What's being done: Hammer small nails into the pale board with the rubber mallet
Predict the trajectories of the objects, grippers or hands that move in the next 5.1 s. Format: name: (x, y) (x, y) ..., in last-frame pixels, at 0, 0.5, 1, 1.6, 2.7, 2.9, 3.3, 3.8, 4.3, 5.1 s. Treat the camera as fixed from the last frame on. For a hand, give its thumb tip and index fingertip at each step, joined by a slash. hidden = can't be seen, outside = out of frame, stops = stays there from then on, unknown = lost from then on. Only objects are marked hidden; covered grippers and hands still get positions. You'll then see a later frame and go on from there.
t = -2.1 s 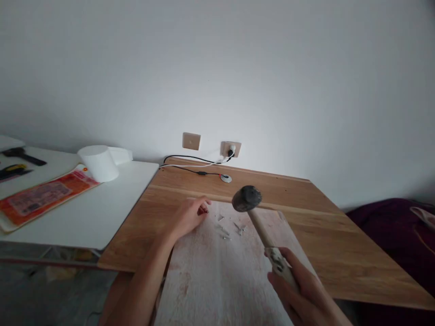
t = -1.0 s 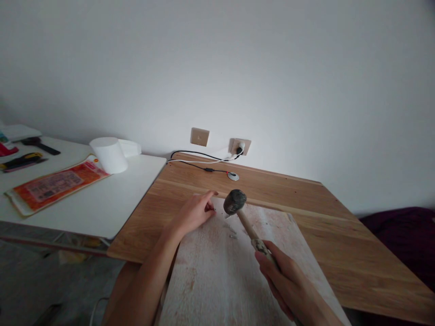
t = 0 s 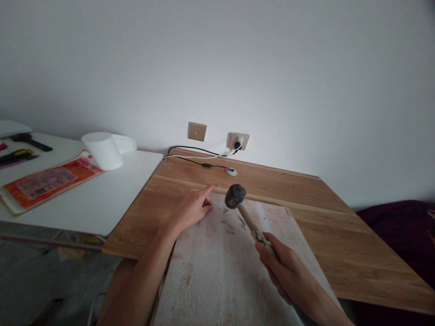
rubber mallet with wooden handle: (251, 224) (238, 223) (247, 225) (241, 225) (248, 224) (247, 228) (242, 221) (246, 228) (244, 219) (255, 232)
left hand: (210, 207)/(218, 186) (209, 207)/(219, 193) (210, 207)/(218, 187) (209, 212)/(219, 187) (208, 208)/(217, 186) (210, 207)/(218, 185) (208, 206)/(220, 188) (210, 207)/(218, 185) (209, 210)/(217, 183) (223, 219)/(231, 221)
right hand: (255, 242)/(259, 253) (243, 245)/(240, 245) (251, 244)/(253, 254) (247, 244)/(245, 243) (252, 244)/(249, 242) (254, 246)/(250, 249) (246, 243)/(242, 242) (251, 246)/(248, 250) (247, 240)/(244, 239) (261, 250)/(256, 250)

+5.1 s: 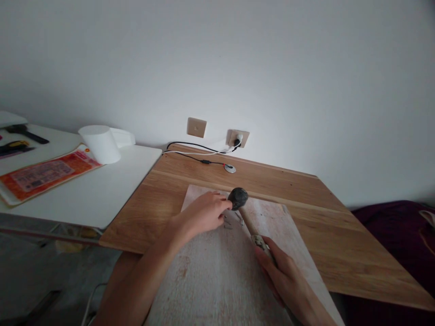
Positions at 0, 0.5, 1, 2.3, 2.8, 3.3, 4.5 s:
small metal nail: hidden hidden (222, 196) (218, 200) (216, 202) stops
left hand: (221, 215)/(228, 217) (220, 218)/(230, 218) (218, 199)/(223, 201) (217, 204)/(224, 201) (214, 204)/(224, 189) stops

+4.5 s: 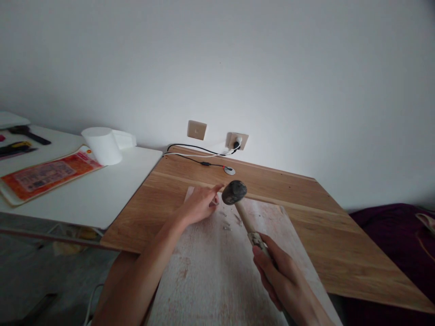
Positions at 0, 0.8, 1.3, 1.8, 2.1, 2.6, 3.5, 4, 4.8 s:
rubber mallet with wooden handle: (248, 224) (254, 226) (251, 225) (255, 228) (247, 223) (257, 226) (248, 226) (253, 226) (251, 227)
right hand: (252, 244)/(247, 242) (260, 246)/(256, 248) (255, 245)/(250, 246) (260, 247)/(257, 252) (252, 245)/(247, 242) (259, 243)/(261, 254) (252, 245)/(248, 245) (257, 245)/(255, 250) (256, 248)/(252, 248)

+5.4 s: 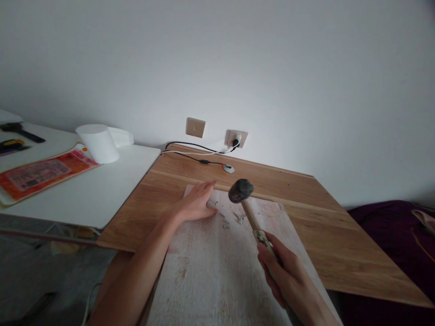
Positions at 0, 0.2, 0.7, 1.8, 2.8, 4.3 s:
rubber mallet with wooden handle: (254, 222) (270, 232) (271, 234) (273, 232) (272, 232) (251, 226)
left hand: (215, 211)/(219, 184) (215, 204)/(224, 186) (221, 216)/(223, 214) (223, 203)/(227, 204) (222, 203)/(226, 206) (221, 205)/(232, 184)
right hand: (257, 243)/(252, 241) (275, 251)/(270, 251) (275, 253)/(268, 255) (277, 250)/(277, 269) (276, 251)/(277, 269) (257, 245)/(251, 247)

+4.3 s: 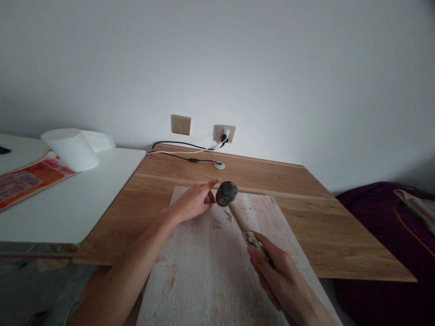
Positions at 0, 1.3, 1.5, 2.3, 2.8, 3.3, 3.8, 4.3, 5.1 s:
rubber mallet with wooden handle: (242, 224) (258, 227) (253, 221) (257, 224) (249, 221) (253, 222) (252, 221) (257, 226) (258, 226)
left hand: (211, 204)/(221, 182) (212, 204)/(223, 182) (211, 203)/(223, 183) (212, 203)/(223, 187) (214, 208)/(220, 184) (212, 203)/(223, 189) (214, 207)/(222, 184) (214, 203)/(223, 192) (212, 204)/(222, 187)
right hand: (248, 245)/(243, 245) (263, 247)/(258, 249) (257, 242)/(252, 241) (263, 247)/(259, 250) (253, 242)/(249, 244) (259, 244)/(256, 245) (258, 242)/(253, 238) (264, 246)/(260, 242) (261, 245)/(260, 242)

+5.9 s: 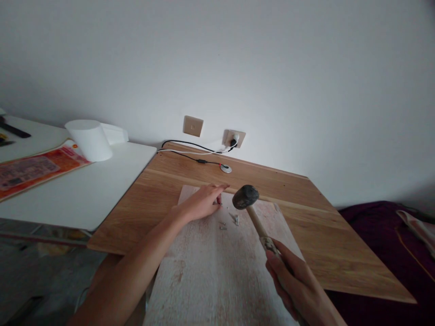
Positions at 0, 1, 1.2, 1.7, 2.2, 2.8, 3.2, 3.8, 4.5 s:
rubber mallet with wooden handle: (260, 228) (264, 227) (271, 235) (271, 232) (274, 233) (273, 233) (274, 233) (272, 233) (268, 231)
left hand: (219, 206)/(230, 187) (227, 216)/(230, 185) (226, 208)/(235, 197) (233, 214)/(242, 216) (230, 201)/(232, 203) (226, 203)/(228, 206) (227, 204)/(229, 206) (228, 205)/(230, 207) (225, 206)/(236, 190)
right hand: (264, 248)/(260, 245) (266, 248)/(262, 249) (275, 253)/(273, 264) (277, 251)/(273, 265) (280, 249)/(276, 267) (279, 250)/(274, 268) (278, 250)/(276, 269) (276, 251)/(275, 269) (272, 251)/(264, 249)

